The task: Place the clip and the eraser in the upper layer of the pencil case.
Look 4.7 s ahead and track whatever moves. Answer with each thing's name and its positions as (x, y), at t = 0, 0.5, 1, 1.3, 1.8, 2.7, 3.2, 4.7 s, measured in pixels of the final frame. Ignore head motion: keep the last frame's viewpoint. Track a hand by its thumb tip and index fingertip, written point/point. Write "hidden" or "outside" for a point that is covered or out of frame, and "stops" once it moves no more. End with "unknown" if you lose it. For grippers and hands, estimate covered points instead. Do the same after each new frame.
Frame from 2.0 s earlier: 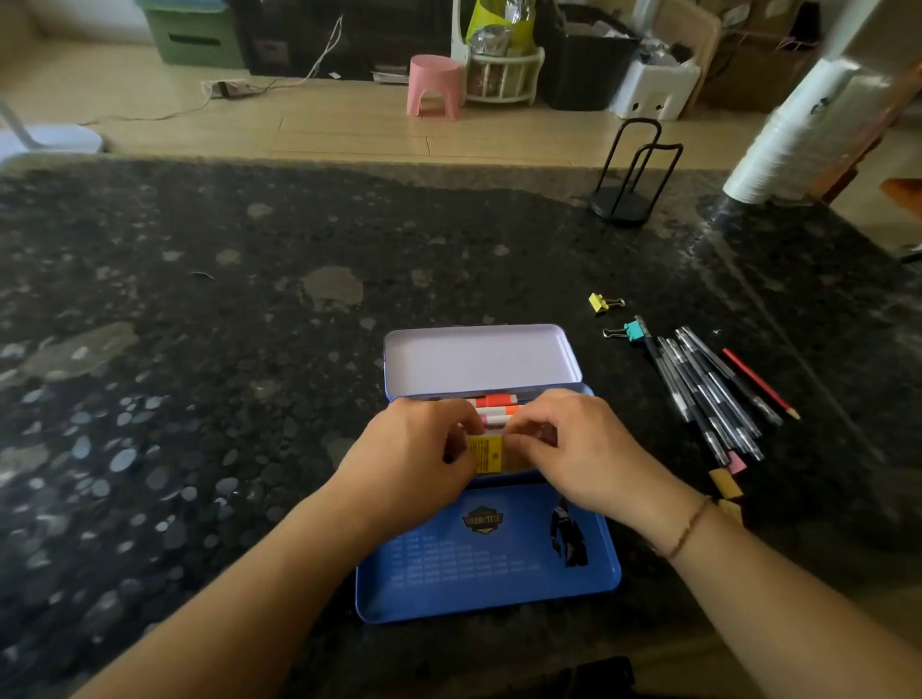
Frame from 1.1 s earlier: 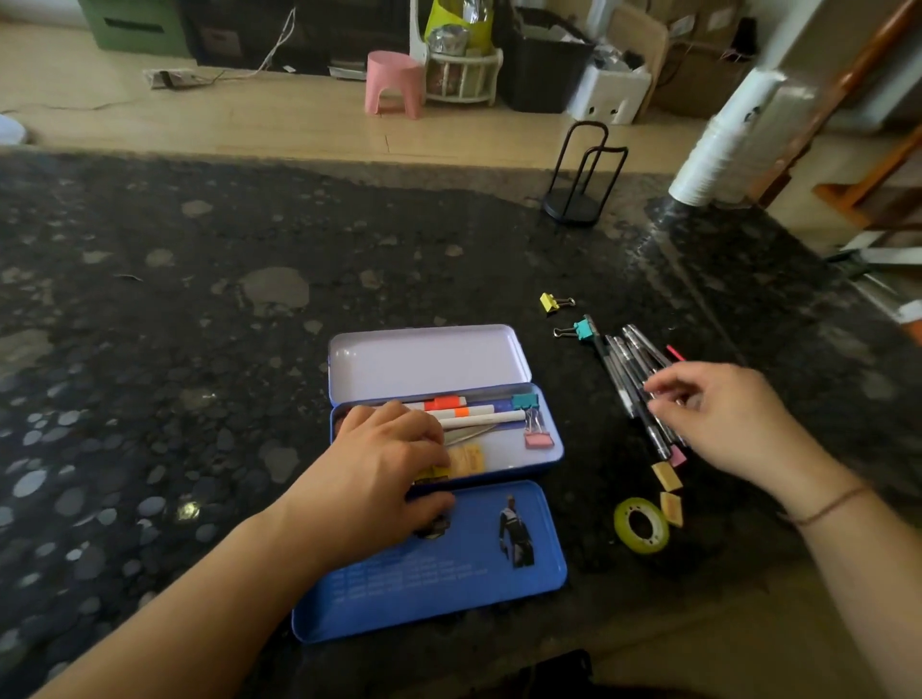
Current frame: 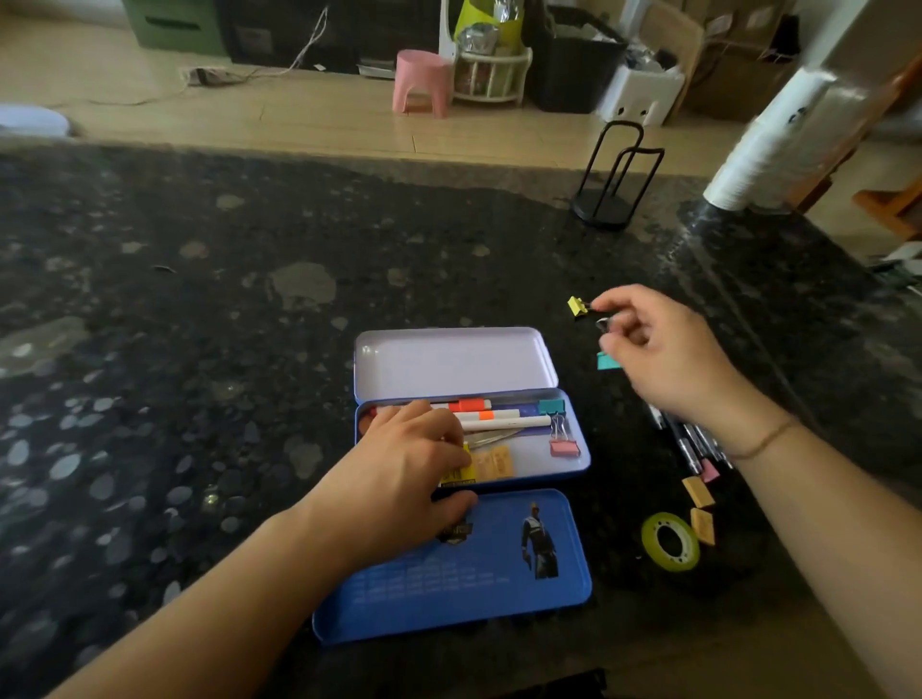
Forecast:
teal binder clip: (608, 359) (524, 441) (536, 433) (536, 430) (498, 397) stops
yellow binder clip: (578, 306) (578, 306) (578, 306) (578, 306) (578, 306) (560, 372) (540, 464) (489, 417)
left hand: (476, 500)/(474, 470) (472, 493)/(471, 470) (473, 491)/(469, 472) (473, 491)/(469, 472) (474, 490)/(471, 470) (477, 498)/(469, 477) (476, 491)/(464, 482) (508, 579)/(518, 499)
right hand: (602, 340)/(589, 320) (556, 447)/(555, 448) (566, 461)/(584, 461) (577, 482)/(583, 467) (583, 353)/(571, 346) (566, 375)/(542, 365) (561, 464)/(537, 437) (701, 565)/(690, 513)

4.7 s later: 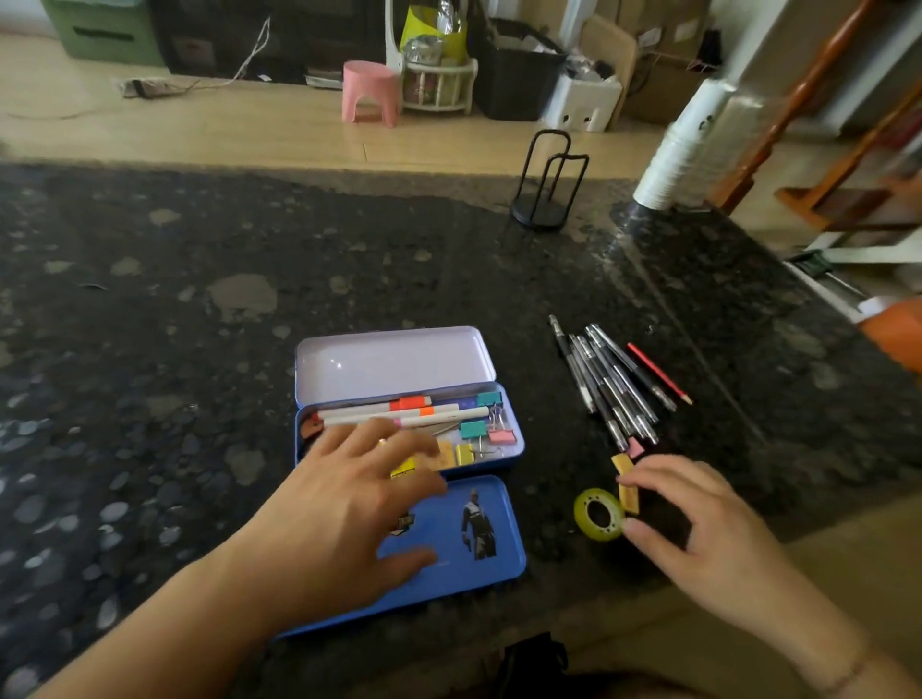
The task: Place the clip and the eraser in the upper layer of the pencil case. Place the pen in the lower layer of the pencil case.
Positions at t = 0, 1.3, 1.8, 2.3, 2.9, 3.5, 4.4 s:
blue pencil case tray: (401, 551) (393, 545) (422, 520) (458, 497) (480, 496) stops
black gel pen: hidden (557, 374) (476, 519) stops
black gel pen: hidden hidden (545, 362) (459, 454) (462, 502) stops
black gel pen: hidden hidden hidden hidden (558, 385) (469, 480) (469, 480)
black gel pen: hidden hidden hidden hidden hidden (622, 387) (472, 532)
left hand: (440, 559)/(450, 485) (377, 605)/(379, 463) (395, 599)/(371, 426) (409, 566)/(385, 397) (430, 561)/(409, 396) (435, 562)/(420, 397) (440, 560)/(420, 397)
right hand: (619, 530)/(611, 485) (572, 404)/(597, 419) (528, 404)/(542, 386) (529, 461)/(528, 451) (584, 399)/(589, 391) (645, 412)/(656, 411) (678, 423)/(670, 416)

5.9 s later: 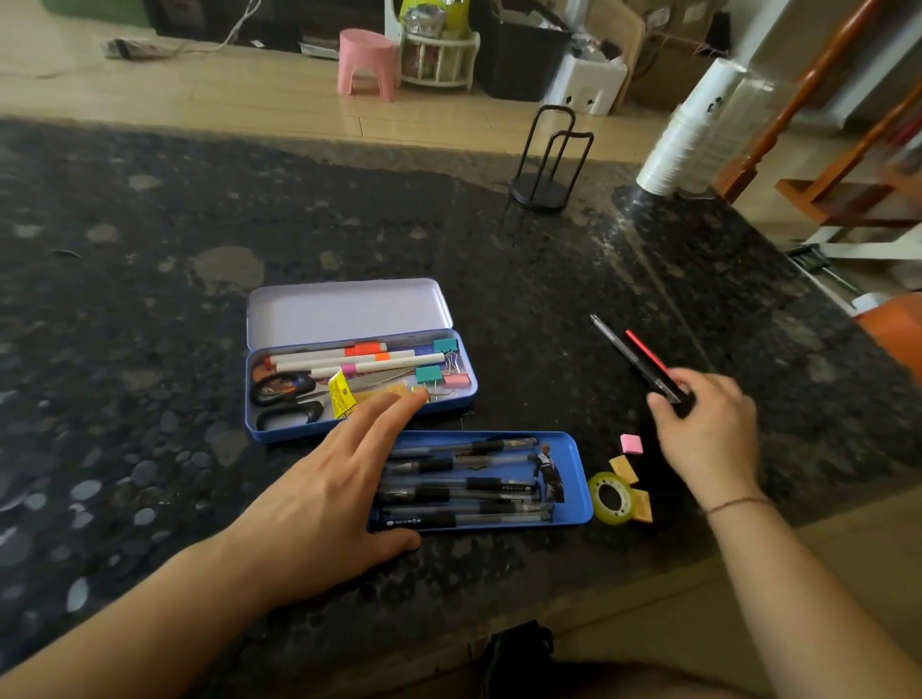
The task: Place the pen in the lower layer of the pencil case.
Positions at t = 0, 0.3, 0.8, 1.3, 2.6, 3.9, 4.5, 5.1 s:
black gel pen: (640, 362) (606, 372) (471, 473) (471, 473) (471, 473) (471, 473) (464, 473) (453, 458)
left hand: (432, 545)/(426, 383) (432, 545)/(426, 383) (423, 481)/(426, 421) (386, 460)/(396, 451) (382, 466)/(396, 447) (390, 463)/(392, 448) (384, 466)/(391, 455) (386, 471)/(392, 465)
right hand: (655, 394)/(670, 377) (646, 396)/(645, 392) (551, 440)/(544, 431) (521, 421)/(530, 431) (506, 430)/(520, 441) (508, 434)/(503, 427) (530, 468)/(524, 455) (512, 454)/(509, 447)

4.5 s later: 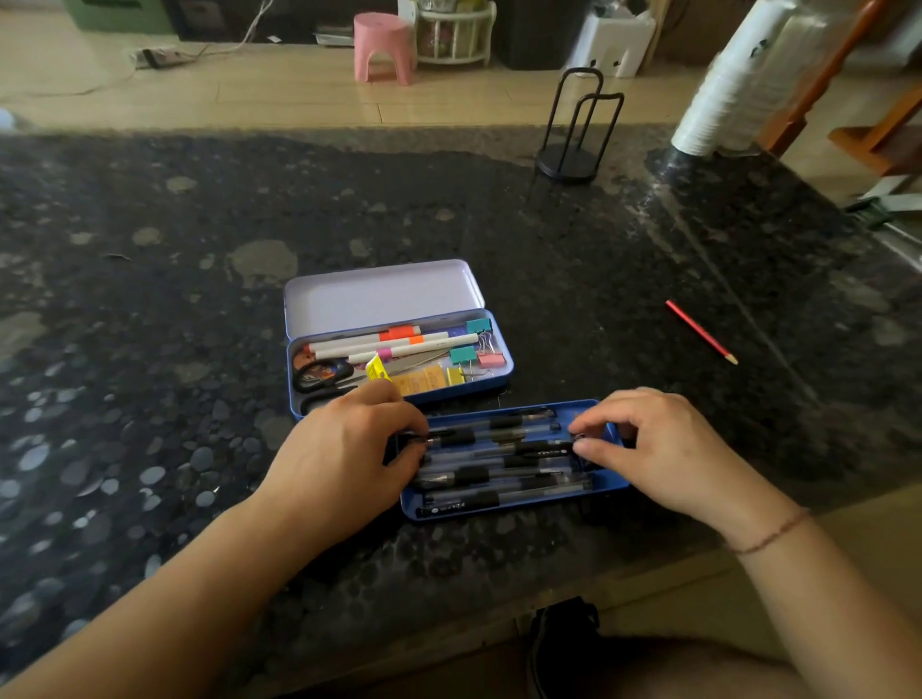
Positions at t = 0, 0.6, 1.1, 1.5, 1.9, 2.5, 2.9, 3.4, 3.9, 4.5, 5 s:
black gel pen: (494, 473) (494, 473) (494, 473) (494, 473) (494, 473) (494, 473) (494, 473) (497, 458) (425, 407) (511, 446) (496, 464)
black gel pen: (500, 463) (500, 463) (498, 456) (495, 452) (473, 382) (480, 457) (490, 452) stops
left hand: (424, 447)/(431, 435) (427, 451)/(432, 445) (437, 458)/(438, 451) (442, 464)/(455, 452) (468, 400)/(475, 358) (447, 467)/(451, 451) (439, 456)/(440, 450) (470, 433)/(467, 416) (483, 403)/(515, 396) (493, 472)/(502, 437) (469, 469)/(466, 465)
right hand: (571, 445)/(565, 432) (552, 432)/(548, 424) (552, 444)/(571, 449) (560, 452)/(570, 447) (505, 397)/(516, 337) (514, 447)/(506, 441) (549, 456)/(562, 456) (578, 434)/(573, 445) (515, 459)/(507, 465) (549, 442)/(532, 429) (573, 465)/(567, 457)

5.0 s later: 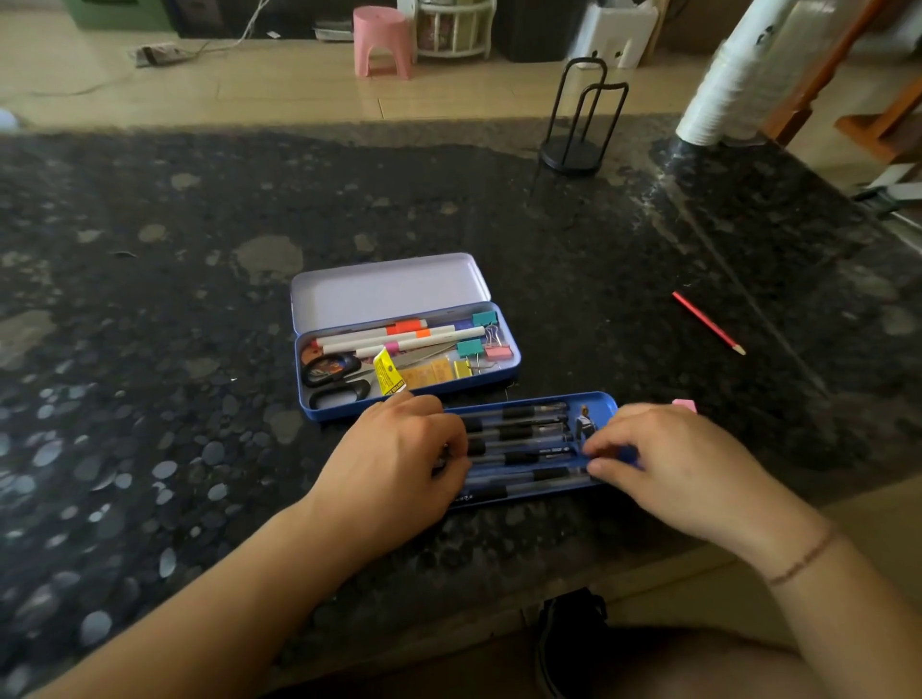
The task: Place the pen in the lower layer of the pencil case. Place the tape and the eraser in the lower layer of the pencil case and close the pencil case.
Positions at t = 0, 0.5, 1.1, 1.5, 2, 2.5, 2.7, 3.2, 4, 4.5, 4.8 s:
black gel pen: (520, 476) (525, 443) (464, 384) (491, 470) (500, 467) (503, 472) (504, 472) (511, 472) stops
red pencil: (709, 323) (709, 323) (709, 323) (709, 323) (709, 323) (709, 323) (709, 323) (709, 323) (554, 456) (517, 494) (512, 498)
left hand: (477, 460)/(474, 457) (501, 465)/(500, 448) (497, 423)/(491, 389) (446, 487)/(461, 466) (461, 478)/(468, 460) (476, 491)/(472, 470) (472, 488)/(473, 465) (479, 494)/(487, 478) (466, 491)/(475, 471) (475, 488)/(482, 463) (496, 510)/(499, 428)
right hand: (581, 456)/(575, 448) (604, 421)/(586, 422) (521, 442)/(498, 412) (549, 463)/(543, 447) (554, 466)/(570, 469) (565, 455)/(581, 457) (569, 456)/(579, 458) (703, 443)/(702, 428) (605, 462)/(602, 456) (565, 492)/(577, 488) (614, 447)/(614, 426)

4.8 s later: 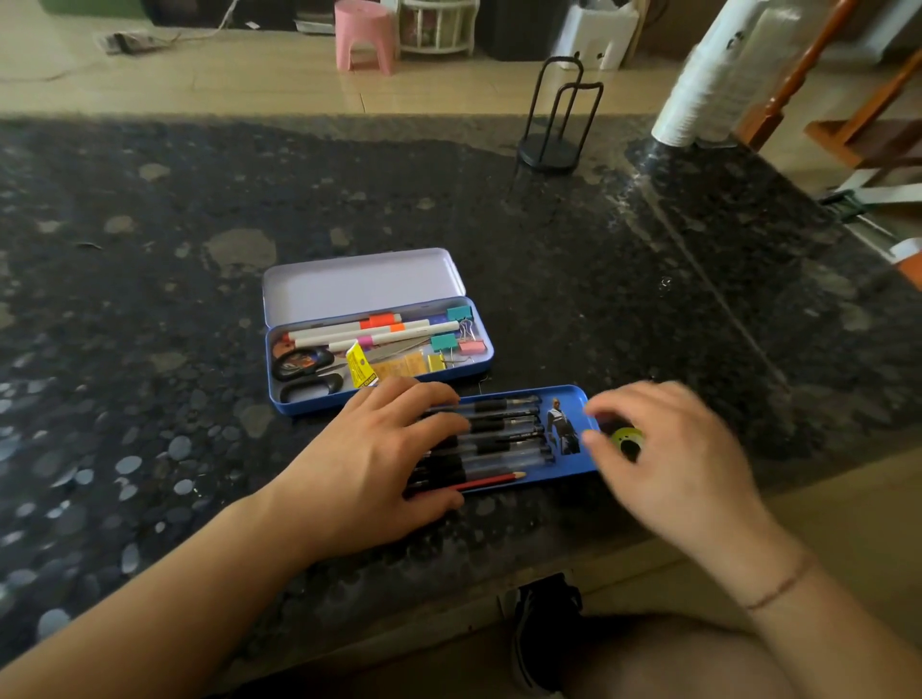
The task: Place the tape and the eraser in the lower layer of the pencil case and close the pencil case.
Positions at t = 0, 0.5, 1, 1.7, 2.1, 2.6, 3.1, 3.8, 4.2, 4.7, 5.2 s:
yellow tape roll: (628, 444) (610, 422) (563, 414) (553, 410) stops
yellow eraser: hidden hidden hidden (624, 420) (555, 448) stops
yellow eraser: hidden hidden hidden hidden hidden (659, 466) (579, 456) (578, 444) stops
pink eraser: (652, 400) (652, 400) (652, 400) (652, 400) (652, 400) (652, 400) (652, 400) (656, 410) (571, 441) (558, 461) (560, 461)
left hand: (465, 501)/(470, 420) (482, 517)/(501, 414) (471, 520)/(491, 422) (455, 506)/(467, 392) (451, 504)/(463, 392) (452, 503)/(466, 392) (452, 504)/(465, 395) (452, 504)/(465, 394) (452, 504)/(467, 394) (452, 503)/(466, 395) (446, 509)/(455, 387)
right hand: (582, 437)/(582, 417) (595, 444)/(593, 388) (555, 443)/(555, 394) (624, 430)/(621, 417) (552, 442)/(561, 430) (651, 474)/(640, 459) (575, 466)/(560, 446) (655, 417)/(648, 397) (569, 435)/(552, 434) (554, 450)/(558, 448) (557, 457)/(586, 382)

